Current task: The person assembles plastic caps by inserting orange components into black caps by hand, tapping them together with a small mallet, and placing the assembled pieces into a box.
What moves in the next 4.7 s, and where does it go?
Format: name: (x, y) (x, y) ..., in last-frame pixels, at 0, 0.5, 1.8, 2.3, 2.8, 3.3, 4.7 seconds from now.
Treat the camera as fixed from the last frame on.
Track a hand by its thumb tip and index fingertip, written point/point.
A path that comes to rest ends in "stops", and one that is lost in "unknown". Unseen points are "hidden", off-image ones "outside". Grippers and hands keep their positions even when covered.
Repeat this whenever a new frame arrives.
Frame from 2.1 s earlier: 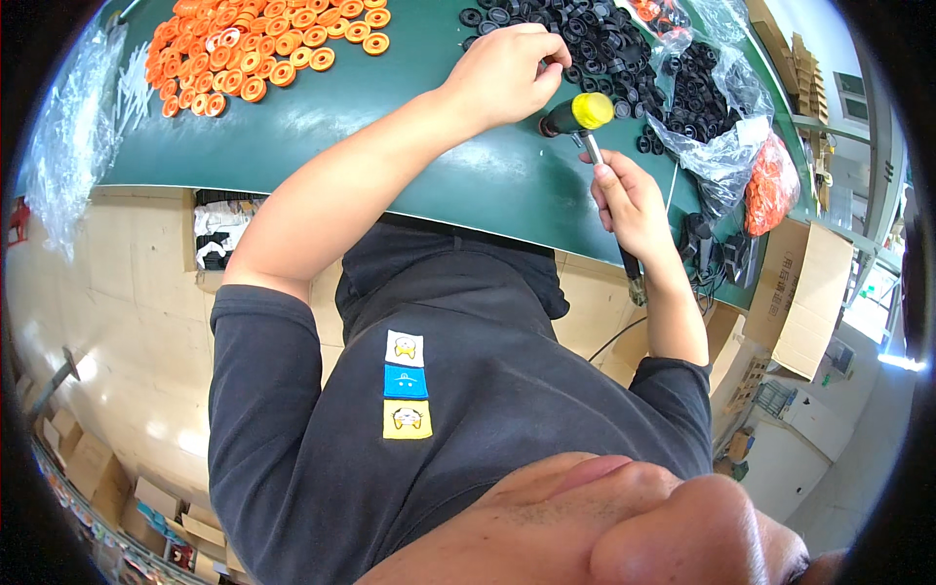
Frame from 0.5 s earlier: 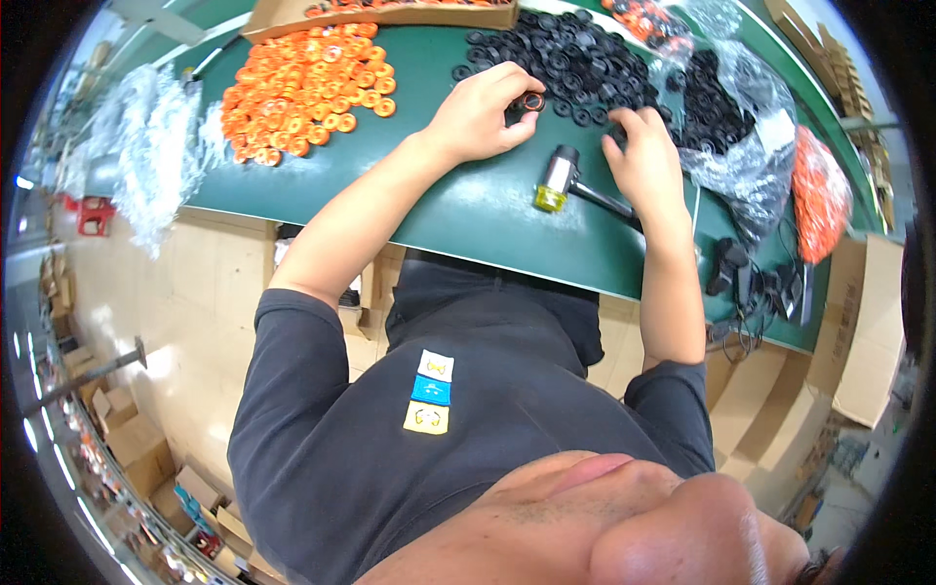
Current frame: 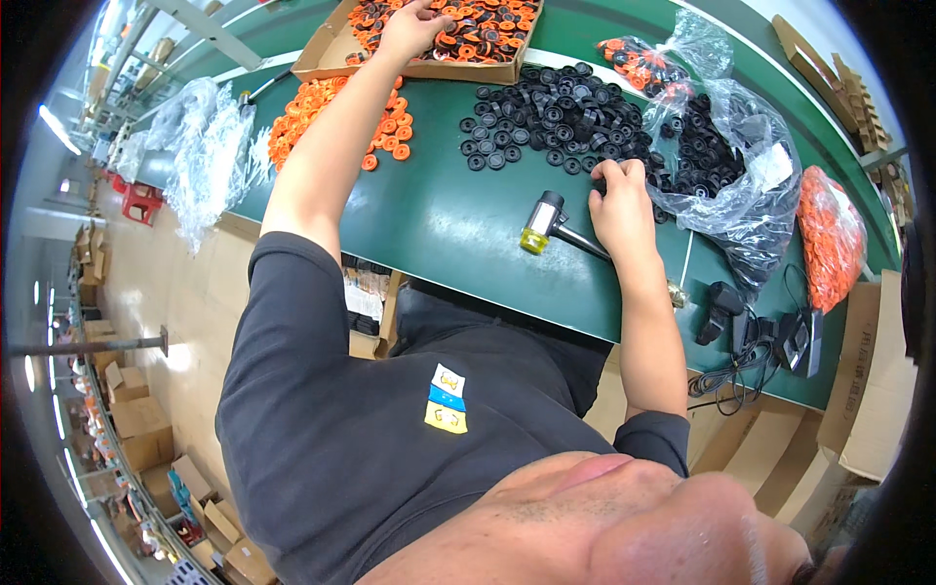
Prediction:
black plastic cap: (600, 183) (565, 202) (578, 180) stops
left hand: (444, 19)/(439, 7) (412, 106)/(408, 98) (563, 189)/(581, 169) (564, 186)/(578, 171) (561, 192)/(576, 176) (561, 191)/(574, 176) (569, 188)/(565, 166)
right hand: (598, 194)/(601, 176) (566, 208)/(564, 193) (574, 195)/(580, 167) (573, 194)/(579, 166) (569, 198)/(576, 171) (570, 203)/(578, 177) (577, 187)/(577, 174)

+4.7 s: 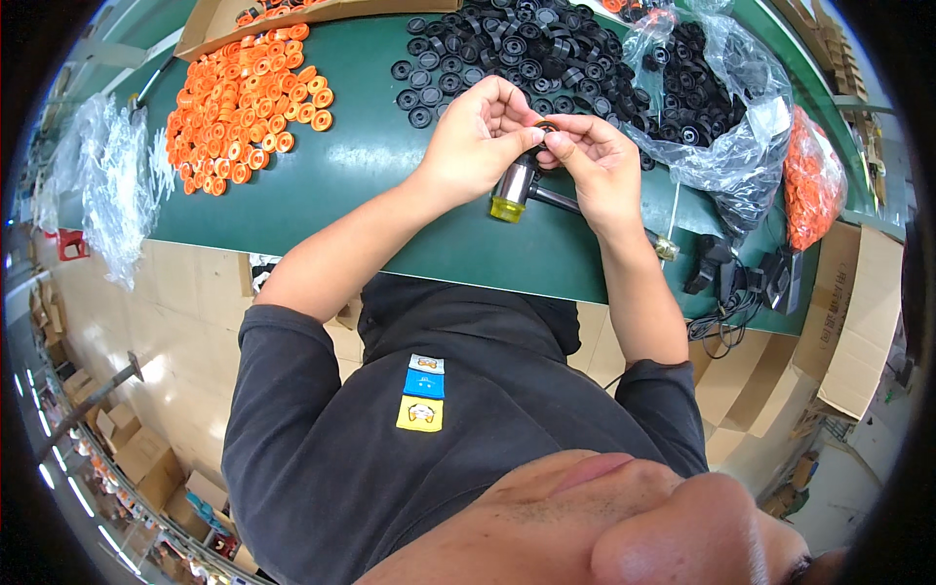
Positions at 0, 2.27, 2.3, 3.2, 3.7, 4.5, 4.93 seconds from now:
small mallet with yellow tip: (541, 193) (571, 190) (565, 195) (537, 204) stops
black plastic cap: (546, 130) (515, 150) (514, 150) hidden hidden hidden hidden
left hand: (537, 138)/(530, 110) (507, 144)/(518, 130) (505, 157)/(517, 143) outside (294, 29)/(290, 29) (534, 110)/(553, 101) (543, 133)/(562, 114)
right hand: (547, 136)/(543, 118) (572, 205)/(581, 205) (570, 208)/(582, 204) (555, 145)/(562, 116) (549, 157)/(553, 132) (561, 146)/(567, 121) (560, 145)/(569, 119)

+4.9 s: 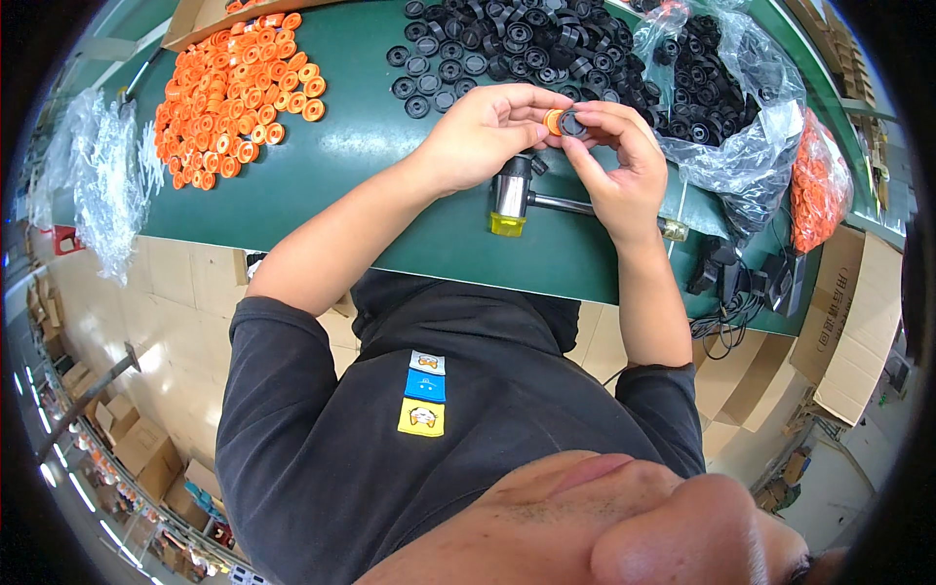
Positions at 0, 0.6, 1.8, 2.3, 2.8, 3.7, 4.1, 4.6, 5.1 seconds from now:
left hand: (550, 125)/(570, 105) (548, 134)/(564, 107) (534, 137)/(551, 109) (532, 134)/(548, 108) (541, 133)/(555, 109) (535, 136)/(553, 110) (534, 136)/(546, 110) (545, 130)/(556, 108) (552, 128)/(558, 106)
right hand: (567, 138)/(579, 111) (564, 141)/(575, 109) (555, 148)/(565, 119) (556, 148)/(564, 117) (556, 147)/(562, 112) (551, 149)/(562, 118) (550, 149)/(559, 117) (550, 149)/(558, 115) (563, 133)/(559, 114)

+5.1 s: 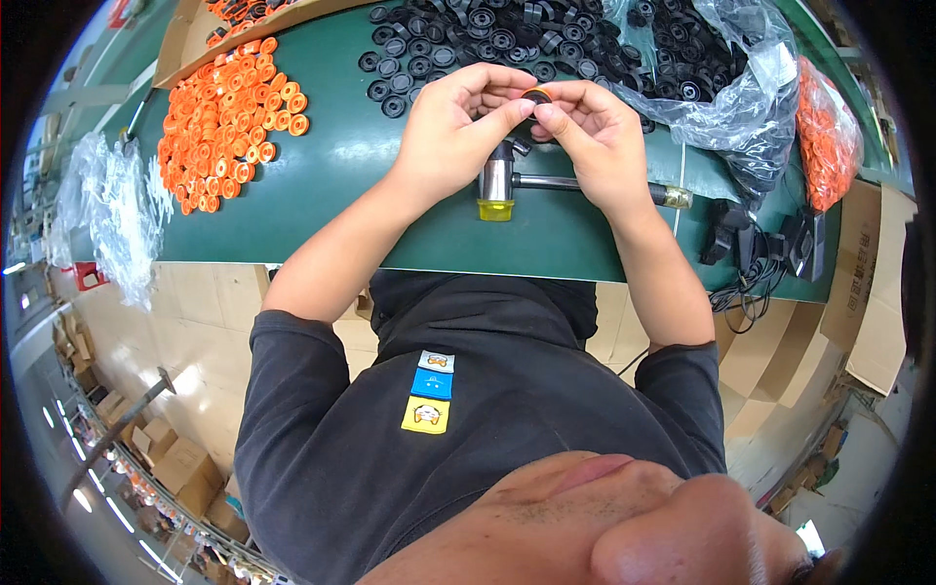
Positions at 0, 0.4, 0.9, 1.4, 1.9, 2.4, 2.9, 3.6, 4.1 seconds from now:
small mallet with yellow tip: (526, 181) (526, 181) (536, 180) (569, 173) (542, 157) (541, 176) (591, 154) (547, 173) (547, 173)
black plastic cap: (535, 99) (538, 101) (493, 124) (497, 154) (497, 154) (497, 154) (501, 150) hidden hidden
orange plastic insert: (535, 92) (538, 95) (502, 119) (513, 150) (513, 150) (512, 149) (511, 147) hidden hidden
left hand: (527, 106)/(531, 83) (532, 104)/(537, 86) (493, 117)/(499, 108) (504, 116)/(514, 99) (501, 96)/(513, 76) (503, 100)/(514, 82) (504, 155)/(515, 127) (491, 102)/(496, 95) outside
right hand: (540, 109)/(535, 91) (542, 106)/(537, 94) (568, 200)/(576, 172) (597, 215)/(586, 201) (575, 202)/(565, 161) (572, 215)/(561, 178) (601, 195)/(601, 167) (572, 103)/(572, 76) (584, 126)/(590, 99)

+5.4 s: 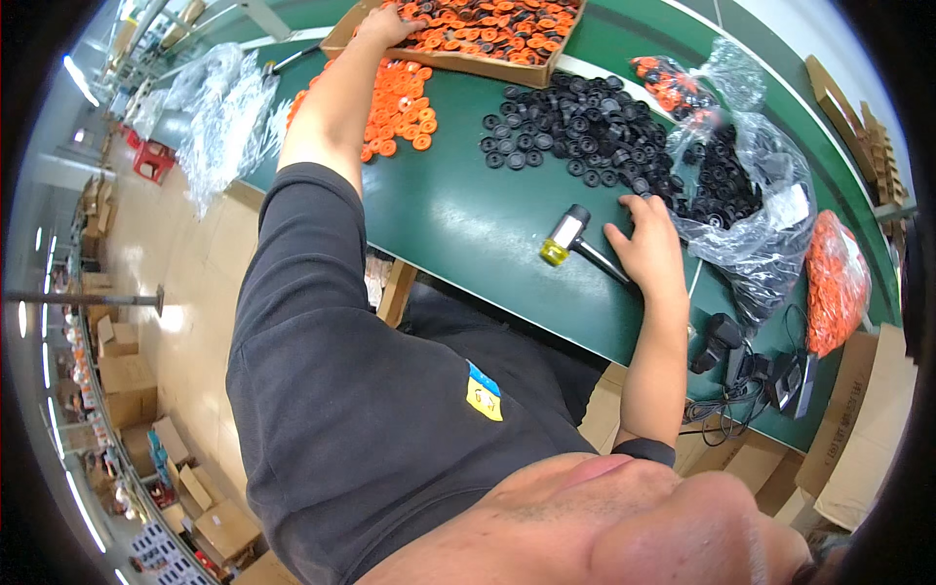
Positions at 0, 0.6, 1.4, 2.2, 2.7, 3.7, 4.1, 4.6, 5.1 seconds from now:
black plastic cap: hidden (638, 225) (614, 171) (598, 191) (592, 194) (587, 198) (585, 198) (586, 199) (587, 191)
orange plastic insert: hidden (442, 116) (592, 165) (587, 191) (583, 191) (579, 196) (582, 193) (585, 188) (588, 184)
left hand: (439, 20)/(420, 13) (446, 146)/(456, 125) (590, 161)/(607, 159) (581, 191)/(598, 184) (580, 192)/(597, 185) (574, 196)/(594, 188) (572, 197)/(592, 185) (575, 195)/(591, 185) (580, 192)/(588, 179)
right hand: (618, 235)/(632, 209) (635, 235)/(633, 215) (617, 192)/(618, 168) (593, 208)/(603, 179) (587, 209)/(597, 181) (585, 213)/(592, 185) (582, 213)/(590, 189) (582, 212)/(592, 187) (588, 199)/(591, 187)

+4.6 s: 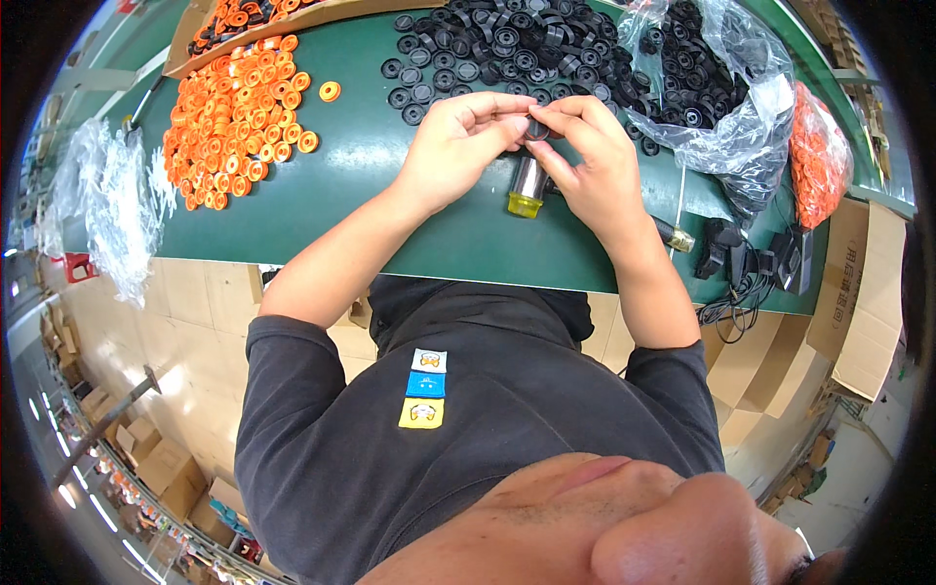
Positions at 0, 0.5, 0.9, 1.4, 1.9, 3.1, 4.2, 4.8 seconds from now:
small mallet with yellow tip: (551, 187) (551, 187) (551, 187) (551, 187) (580, 197) (564, 179) stops
black plastic cap: (535, 129) (534, 120) (532, 119) (514, 115) hidden (512, 161) (491, 101) (464, 39)
orange plastic insert: (530, 117) (533, 111) (531, 113) (516, 115) hidden (509, 162) (491, 101) (468, 37)
left hand: (518, 125)/(532, 105) (525, 124)/(528, 101) (527, 124)/(525, 105) (506, 109)/(511, 101) (522, 147)/(530, 136) (507, 73)/(514, 70) (498, 114)/(510, 89) (470, 51)/(477, 27)
right hand: (534, 144)/(539, 113) (537, 127)/(534, 109) (537, 127)/(534, 114) (567, 143)/(577, 111) (605, 218)/(606, 207) (582, 216)/(565, 189) (572, 105)/(581, 76) (572, 129)/(587, 87)

